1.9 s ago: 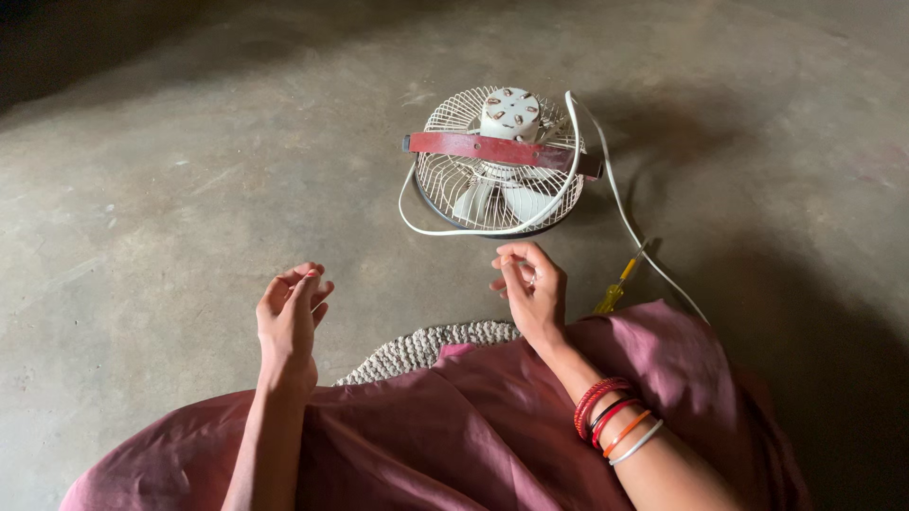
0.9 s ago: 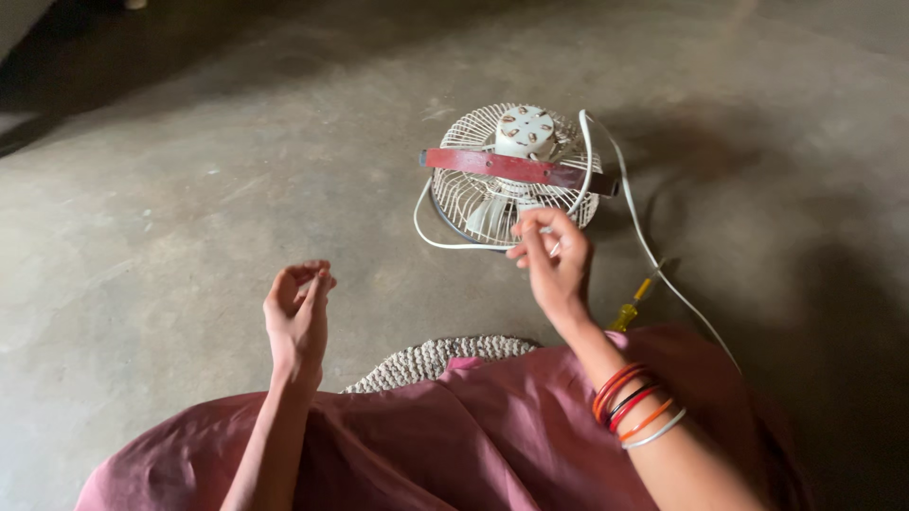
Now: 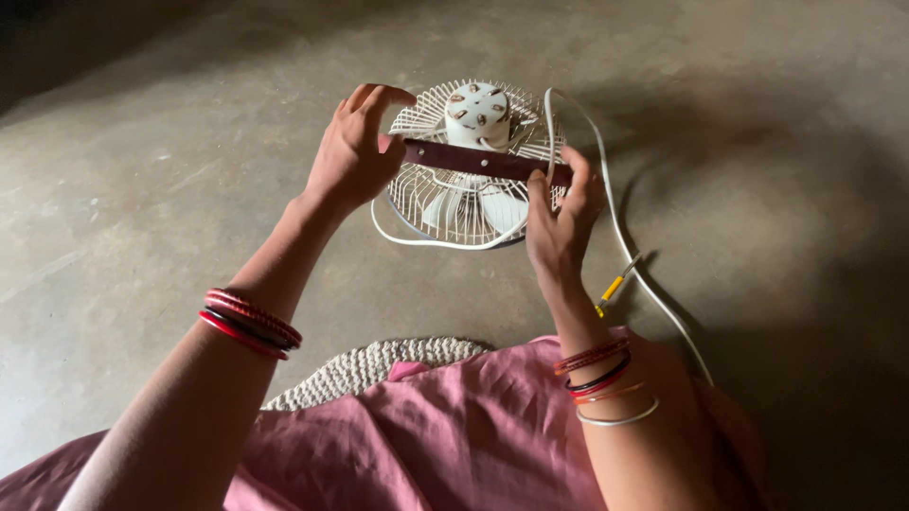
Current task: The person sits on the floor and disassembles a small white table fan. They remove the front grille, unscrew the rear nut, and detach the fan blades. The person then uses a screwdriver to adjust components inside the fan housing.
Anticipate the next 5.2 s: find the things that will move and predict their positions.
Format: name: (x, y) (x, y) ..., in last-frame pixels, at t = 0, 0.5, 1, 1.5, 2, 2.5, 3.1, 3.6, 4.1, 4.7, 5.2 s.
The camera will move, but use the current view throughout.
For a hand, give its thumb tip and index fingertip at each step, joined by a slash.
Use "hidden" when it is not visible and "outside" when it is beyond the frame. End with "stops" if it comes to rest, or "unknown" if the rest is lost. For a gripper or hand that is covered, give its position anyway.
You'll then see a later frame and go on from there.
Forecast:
small white table fan: (469, 168) (460, 173) (402, 201) (319, 220) (291, 236) (271, 234) (286, 235) stops
white power cord with orange plug: (602, 156) (602, 156) (602, 156) (602, 156) (441, 173) (460, 205) (439, 132) (509, 93) (542, 138) (556, 186) (479, 138)
yellow screwdriver: (612, 290) (612, 290) (612, 290) (612, 290) (612, 290) (612, 290) (612, 290) (612, 290) (612, 290) (612, 290) (542, 271)
left hand: (396, 142)/(407, 103) (374, 164)/(403, 159) (320, 213)/(329, 192) (223, 252)/(220, 220) (221, 266)/(207, 246) (223, 254)/(204, 249) (380, 106)/(463, 171) (420, 99)/(436, 90) (490, 174)/(505, 167) (537, 221)/(545, 214) (408, 161)/(424, 159)
right hand: (534, 174)/(560, 149) (529, 181)/(548, 163) (472, 229)/(485, 187) (390, 255)/(400, 199) (387, 207)/(391, 210) (425, 257)/(429, 257) (400, 250)/(405, 229) (552, 294)/(582, 292) (642, 277)/(633, 267) (643, 301)/(632, 304) (578, 281)/(587, 276)

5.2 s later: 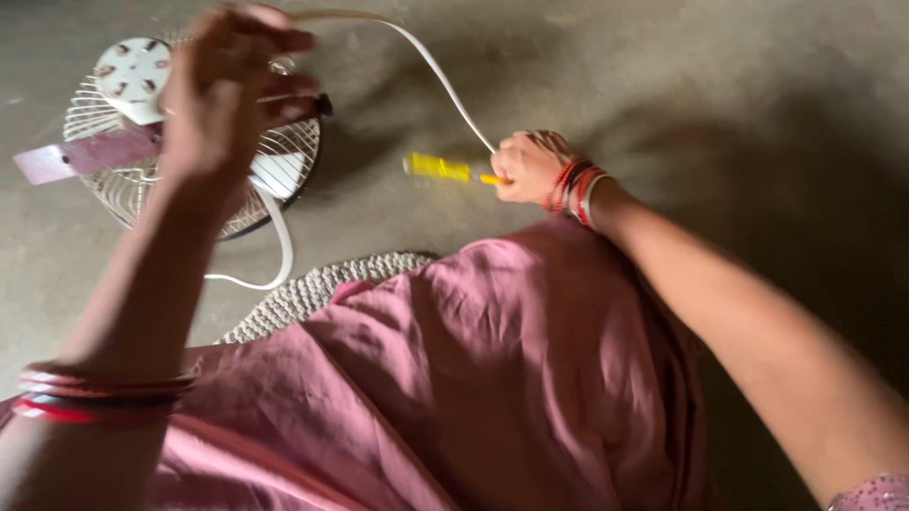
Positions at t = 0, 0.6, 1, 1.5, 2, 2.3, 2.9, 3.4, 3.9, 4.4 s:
small white table fan: (156, 142) (156, 142) (156, 142) (156, 142) (156, 142) (156, 142) (156, 142) (156, 142) (156, 142) (176, 156)
white power cord with orange plug: (362, 17) (138, 14) outside outside outside outside outside outside stops
yellow screwdriver: (462, 172) (373, 125) (356, 166) stops
left hand: (262, 33)/(281, 29) outside outside outside outside outside outside outside (171, 224)/(97, 150) (61, 257)/(10, 218)
right hand: (504, 183)/(513, 176) (427, 127)/(429, 119) (368, 122)/(383, 74) (163, 12)/outside unknown

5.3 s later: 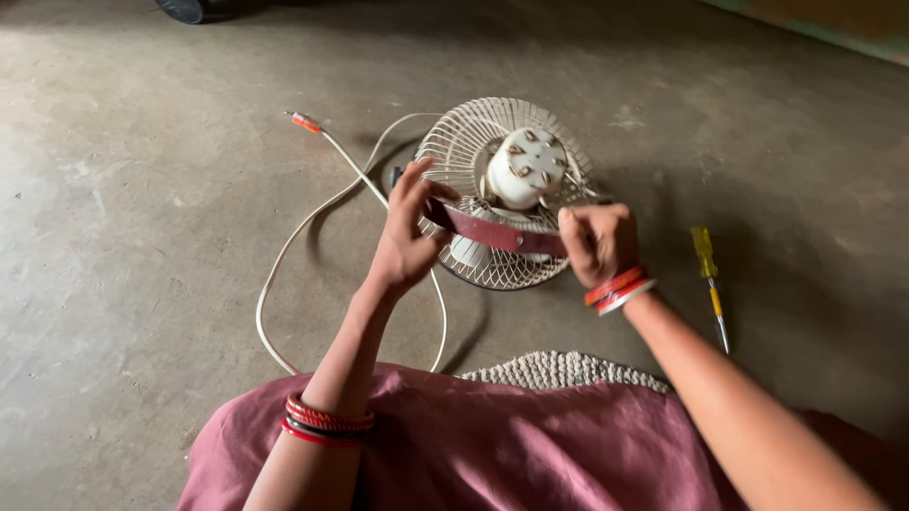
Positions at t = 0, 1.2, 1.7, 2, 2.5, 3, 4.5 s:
small white table fan: (504, 193) (537, 236) (504, 219) (448, 217) (445, 203) (478, 218) (471, 181)
left hand: (444, 231)/(446, 193) (428, 226)/(429, 193) (377, 197)/(370, 191) (413, 183)/(365, 143) (426, 205)/(371, 154) (456, 245)/(408, 157) (436, 132)/(402, 120)
right hand: (563, 213)/(578, 243) (663, 168)/(645, 187) (598, 185)/(604, 182) (496, 179)/(524, 160) (509, 171)/(498, 138) (483, 140)/(508, 111) (526, 180)/(526, 169)

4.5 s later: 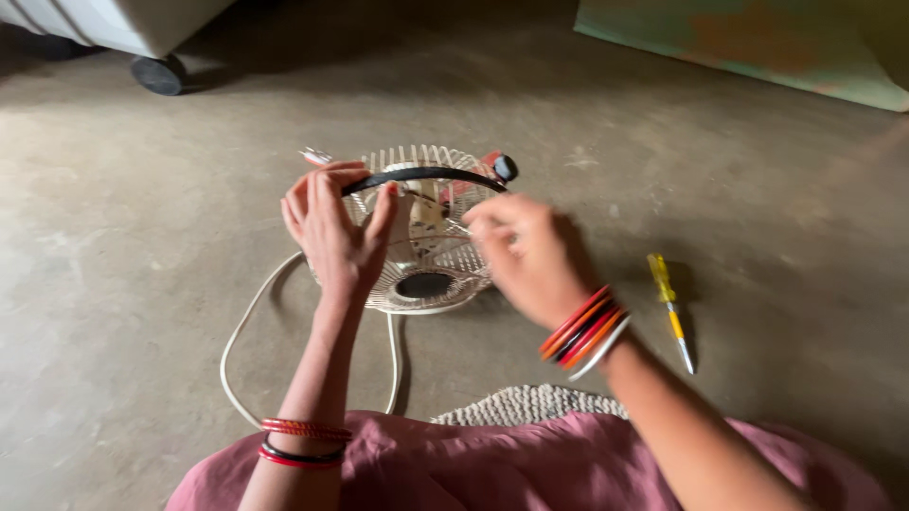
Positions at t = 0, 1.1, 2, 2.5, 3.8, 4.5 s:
small white table fan: (422, 230) (409, 240) (393, 241) (397, 240) (403, 232) (414, 233)
black bracket knob: (504, 168) hidden (444, 225) (456, 207) (477, 195) (510, 194)
left hand: (393, 186)/(361, 177) (381, 182)/(373, 168) (357, 186)/(355, 183) (365, 186)/(361, 180) (395, 183)/(381, 160) (429, 210)/(408, 156)
right hand: (477, 225)/(477, 216) (484, 169)/(514, 200) (433, 246)/(479, 219) (441, 205)/(499, 228) (482, 214)/(490, 179) (502, 196)/(519, 186)

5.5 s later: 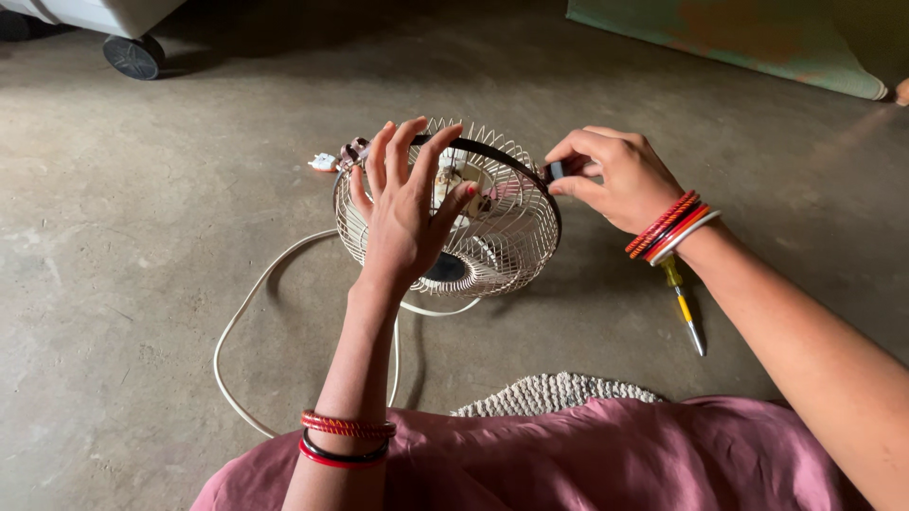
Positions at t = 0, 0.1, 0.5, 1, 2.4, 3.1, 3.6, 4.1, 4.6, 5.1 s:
black bracket knob: (555, 172) (553, 174) (556, 181) (556, 172) (545, 158) (535, 158) (527, 157) (530, 159) (530, 151) (535, 143)
left hand: (476, 187)/(456, 132) (475, 187)/(455, 132) (477, 189)/(456, 133) (473, 188)/(451, 135) (432, 197)/(403, 144) (443, 213)/(408, 145) (438, 215)/(401, 142) stops
right hand: (553, 183)/(554, 163) (553, 184)/(550, 161) (553, 172)/(563, 172) (556, 161)/(569, 161) (545, 172)/(535, 145) (531, 173)/(527, 153) (529, 134)/(552, 146) (540, 155)/(527, 141) (521, 165)/(534, 151) (520, 155)/(530, 139)

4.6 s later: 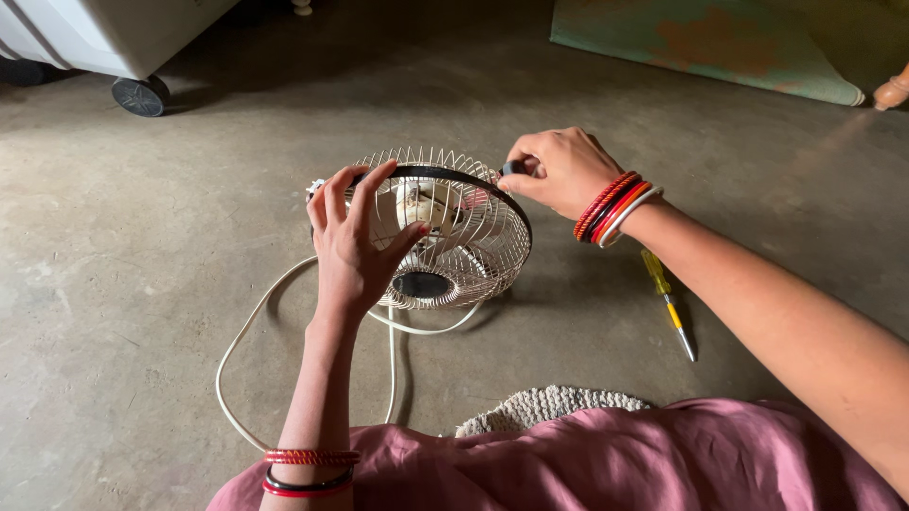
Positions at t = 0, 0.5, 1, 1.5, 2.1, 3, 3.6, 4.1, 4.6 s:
small white table fan: (429, 229) (429, 227) (427, 230) (426, 230) (434, 230) (445, 232) (464, 231) (468, 229) (456, 224)
left hand: (430, 233)/(391, 165) (428, 232)/(389, 164) (428, 233)/(387, 166) (430, 233)/(388, 167) (432, 238)/(391, 167) (450, 240)/(407, 168) (479, 240)/(448, 166) (479, 239)/(441, 169) (469, 232)/(430, 167)
right hand: (504, 182)/(517, 169) (502, 173)/(511, 159) (532, 181)/(522, 160) (532, 191)/(515, 161) (528, 197)/(509, 185) (546, 211)/(534, 182) (564, 226)/(549, 184) (582, 213)/(555, 175) (538, 171)/(539, 170)

